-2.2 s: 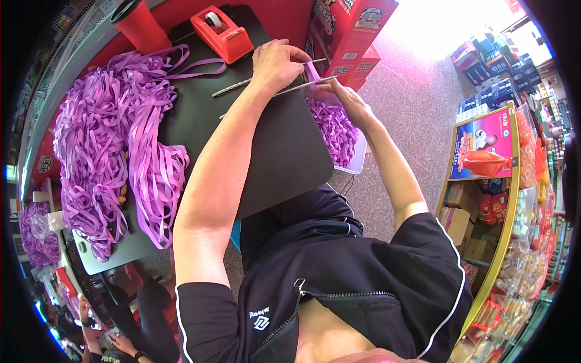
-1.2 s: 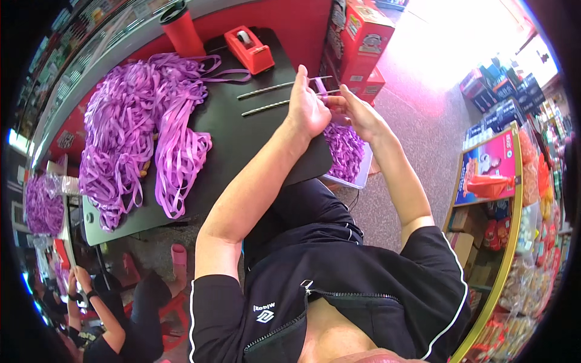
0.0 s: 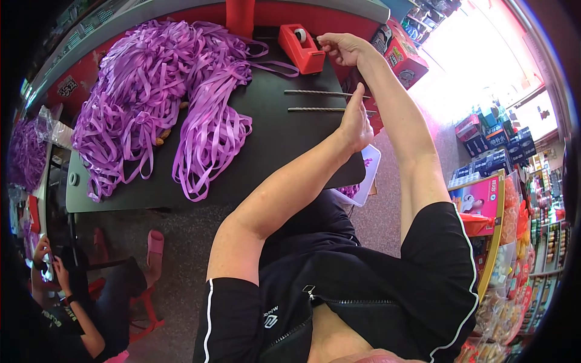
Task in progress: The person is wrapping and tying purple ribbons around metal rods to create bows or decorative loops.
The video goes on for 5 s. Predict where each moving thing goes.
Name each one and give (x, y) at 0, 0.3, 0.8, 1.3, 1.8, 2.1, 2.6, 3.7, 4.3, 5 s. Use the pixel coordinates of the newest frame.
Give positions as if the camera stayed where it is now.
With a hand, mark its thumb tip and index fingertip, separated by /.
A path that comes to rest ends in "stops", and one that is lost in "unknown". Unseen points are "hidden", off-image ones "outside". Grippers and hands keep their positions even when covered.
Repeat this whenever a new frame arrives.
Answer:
left hand: (360, 81)/(367, 88) (362, 81)/(369, 89) (365, 83)/(381, 88) (364, 84)/(379, 83) (363, 82)/(384, 87) (359, 81)/(383, 84) (344, 78)/(369, 83) (351, 85)/(351, 100) (347, 77)/(363, 108) (337, 75)/(359, 107)
right hand: (318, 37)/(323, 43) (323, 46)/(328, 52) (323, 53)/(328, 59) (322, 55)/(324, 62) (321, 58)/(325, 67) (321, 57)/(324, 66) (323, 58)/(324, 64) (369, 107)/(357, 102) (368, 111)/(357, 104) (376, 102)/(369, 105)

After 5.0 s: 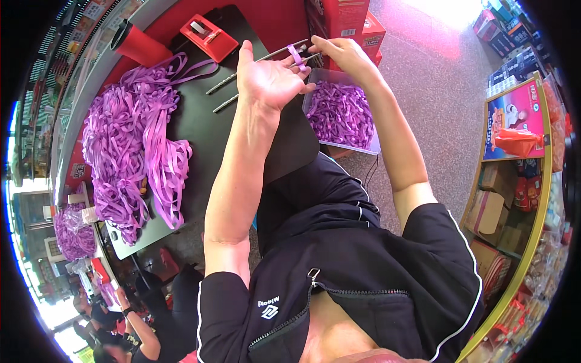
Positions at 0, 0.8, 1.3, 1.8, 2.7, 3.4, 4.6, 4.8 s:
left hand: (245, 45)/(302, 57) (244, 43)/(305, 56) (246, 43)/(305, 57) (249, 43)/(283, 53) (247, 45)/(275, 54) stops
right hand: (315, 40)/(317, 47) (305, 46)/(300, 49) (305, 47)/(303, 50) (293, 61)/(283, 69) (286, 53)/(281, 50) (289, 50)/(287, 50) (308, 54)/(306, 54) (295, 52)/(300, 56)

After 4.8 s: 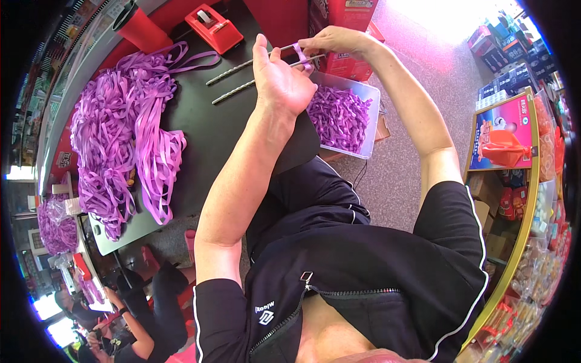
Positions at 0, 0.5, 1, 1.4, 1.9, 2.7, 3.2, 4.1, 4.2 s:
purple ribbon: (301, 56) (306, 57) (360, 52) hidden hidden hidden hidden hidden hidden
purple ribbon: hidden hidden hidden hidden hidden (142, 75) (158, 88) (150, 44) (153, 46)
left hand: (259, 36)/(282, 52) (281, 47)/(262, 32) (284, 88)/(264, 54) (298, 96)/(291, 55) (231, 171)/(229, 158) (221, 167)/(224, 154) (216, 164)/(219, 152) (146, 120)/(136, 106) (140, 121)/(135, 109)
right hand: (302, 50)/(304, 55) (308, 32)/(302, 48) (350, 38)/(344, 40) (355, 76)/(354, 71) (203, 27)/(200, 24) (146, 72)/(146, 65) (156, 77)/(155, 78) outside outside

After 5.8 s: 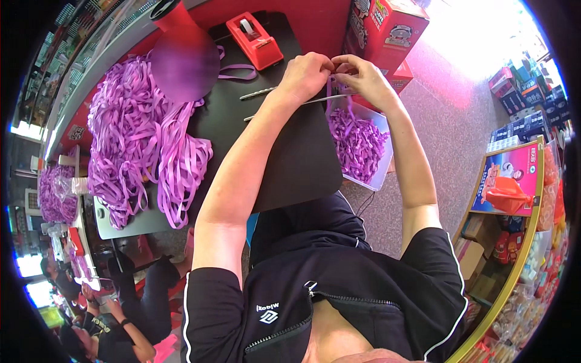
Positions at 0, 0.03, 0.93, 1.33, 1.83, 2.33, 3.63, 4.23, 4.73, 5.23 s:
purple ribbon: (330, 89) (332, 90) (333, 92) (329, 99) (330, 118) (337, 122) (331, 109) (330, 112) (332, 115) (338, 133)
right hand: (338, 75)/(335, 63) (340, 74)/(337, 63) (334, 96)/(335, 84) (332, 114)/(326, 114) (337, 166)/(332, 166) (346, 169)/(340, 167) (336, 144)/(337, 142) (337, 151)/(338, 149) (340, 158)/(339, 154) (348, 200)/(348, 194)

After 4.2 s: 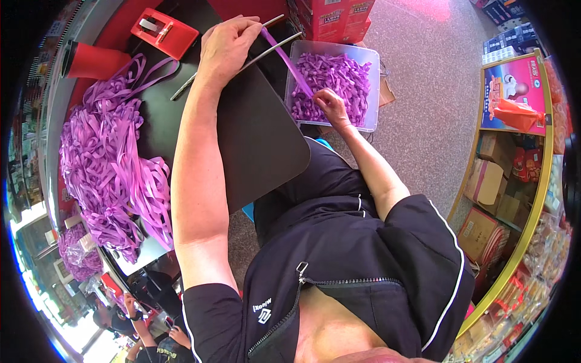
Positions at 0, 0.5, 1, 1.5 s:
purple ribbon: (288, 63) (290, 65) (301, 85) (320, 102)
left hand: (257, 26)/(254, 22) (255, 25)/(255, 23) (261, 22)/(261, 22) (269, 19)/(264, 18)
right hand: (315, 100)/(315, 97) (320, 107)/(318, 103) (340, 154)/(338, 147) (371, 224)/(358, 202)

